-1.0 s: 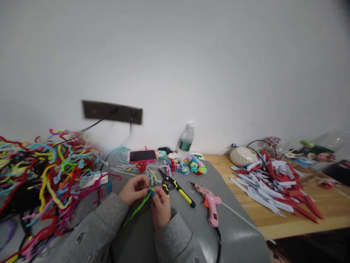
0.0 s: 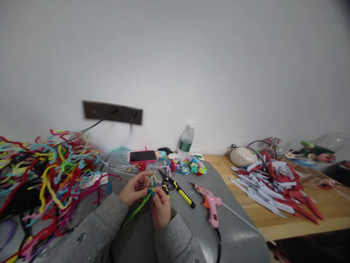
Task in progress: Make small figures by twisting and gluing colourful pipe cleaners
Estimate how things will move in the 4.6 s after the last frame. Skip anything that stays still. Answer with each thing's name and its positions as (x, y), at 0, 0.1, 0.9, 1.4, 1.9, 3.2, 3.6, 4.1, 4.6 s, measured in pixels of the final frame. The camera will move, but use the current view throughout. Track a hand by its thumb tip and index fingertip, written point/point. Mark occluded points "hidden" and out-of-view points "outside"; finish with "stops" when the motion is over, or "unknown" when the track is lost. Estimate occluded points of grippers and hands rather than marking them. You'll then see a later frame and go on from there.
left hand: (151, 190)/(153, 176) (151, 190)/(153, 172) (151, 190)/(152, 169) (150, 191)/(153, 171) (151, 190)/(154, 173) (149, 189)/(153, 175) (149, 185)/(152, 174) (150, 186)/(151, 183) (151, 187)/(149, 188)

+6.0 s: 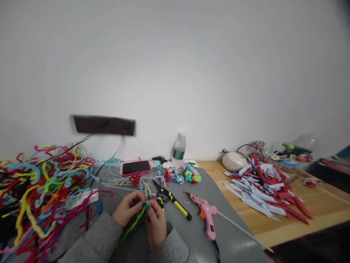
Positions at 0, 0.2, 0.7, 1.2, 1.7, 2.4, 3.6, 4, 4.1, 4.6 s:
left hand: (145, 202)/(144, 204) (146, 202)/(144, 204) (144, 200)/(143, 202) (143, 204)/(143, 203) (144, 205)/(143, 202) (145, 206)/(144, 202) (144, 205)/(145, 200) stops

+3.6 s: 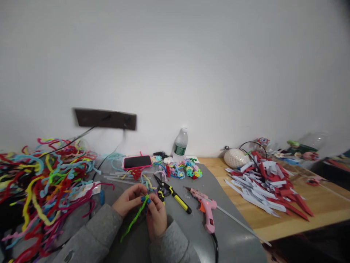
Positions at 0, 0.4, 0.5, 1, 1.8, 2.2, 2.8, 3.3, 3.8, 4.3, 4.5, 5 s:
green pipe cleaner: (135, 218) (135, 218) (135, 218) (135, 218) (134, 219) (134, 219) (134, 220) (135, 219) (138, 214) (141, 214) (142, 210) (140, 208)
left hand: (145, 198)/(146, 193) (145, 197)/(147, 191) (145, 197)/(147, 191) (146, 198)/(147, 192) (146, 199)/(146, 192) (146, 198)/(146, 193) (146, 199)/(146, 193) (145, 199)/(140, 197) (144, 192)/(145, 195) (147, 206)/(149, 206) (147, 203)/(147, 206) (146, 199)/(144, 201)
right hand: (148, 199)/(147, 201) (148, 199)/(146, 201) (148, 199)/(146, 201) (148, 200)/(146, 201) (147, 200)/(146, 201) (147, 200)/(146, 202) (147, 200)/(147, 203) (147, 200)/(146, 202) (150, 197)/(148, 200) (154, 195)/(151, 198) (155, 195)/(152, 197) (154, 195)/(151, 195)

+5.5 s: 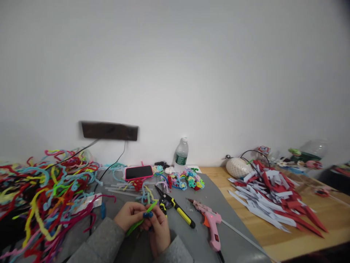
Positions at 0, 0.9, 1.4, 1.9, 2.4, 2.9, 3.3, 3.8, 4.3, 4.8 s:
green pipe cleaner: (142, 218) (143, 222) (145, 217) (150, 212) (151, 209) (152, 209) (153, 210) (150, 209) (154, 209) (156, 211)
left hand: (148, 213)/(148, 218) (149, 216)/(148, 219) (150, 214)/(149, 220) (148, 208)/(145, 216) (145, 204)/(143, 208) (146, 206)/(145, 210) (146, 207)/(144, 209) (144, 207)/(145, 206) (143, 208)/(143, 205) (142, 214)/(145, 210)
right hand: (151, 212)/(147, 209) (152, 211)/(149, 212) (154, 210)/(152, 211) (157, 209)/(155, 209) (158, 209)/(155, 210) (152, 210)/(150, 209) (153, 211)/(151, 208) (153, 213)/(152, 207) (160, 211)/(158, 207) (158, 212)/(156, 210)

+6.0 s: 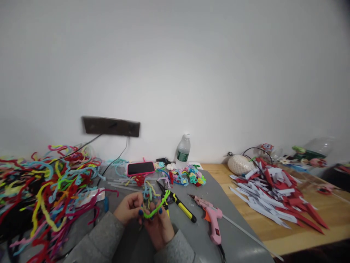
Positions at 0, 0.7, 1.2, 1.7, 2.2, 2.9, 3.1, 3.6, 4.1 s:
green pipe cleaner: (156, 210) (153, 207) (152, 211) (152, 211) (151, 210) (150, 205) (148, 200) (137, 197) (134, 200)
left hand: (142, 211)/(139, 208) (144, 212)/(147, 207) (144, 207)/(148, 211) (144, 211)/(147, 210) (144, 209)/(146, 208) (145, 207)/(146, 204) (142, 198)/(143, 196) (130, 186)/(132, 190) (128, 186)/(129, 191)
right hand: (159, 209)/(155, 207) (157, 209)/(156, 205) (153, 213)/(153, 212) (156, 211)/(154, 209) (154, 213)/(154, 210) (154, 212)/(154, 203) (157, 210)/(155, 200) (142, 218)/(146, 204) (143, 215)/(144, 210)

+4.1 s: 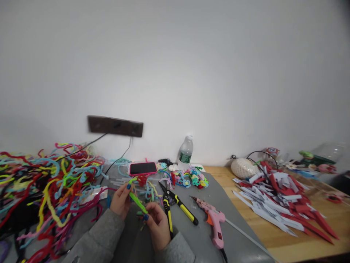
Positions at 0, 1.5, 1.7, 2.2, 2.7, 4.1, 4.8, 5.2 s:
green pipe cleaner: (136, 199) (139, 198) (140, 199) (141, 198) (141, 199) (145, 203) stops
left hand: (131, 185)/(132, 191) (133, 187)/(134, 191) (133, 187)/(135, 192) (135, 186)/(136, 191) (136, 187)/(137, 191) (146, 204)/(150, 203) stops
right hand: (145, 215)/(146, 210) (151, 209)/(151, 208) (152, 208)/(151, 208) (153, 209)/(152, 207) (153, 208)/(152, 209) (157, 205)/(156, 209) stops

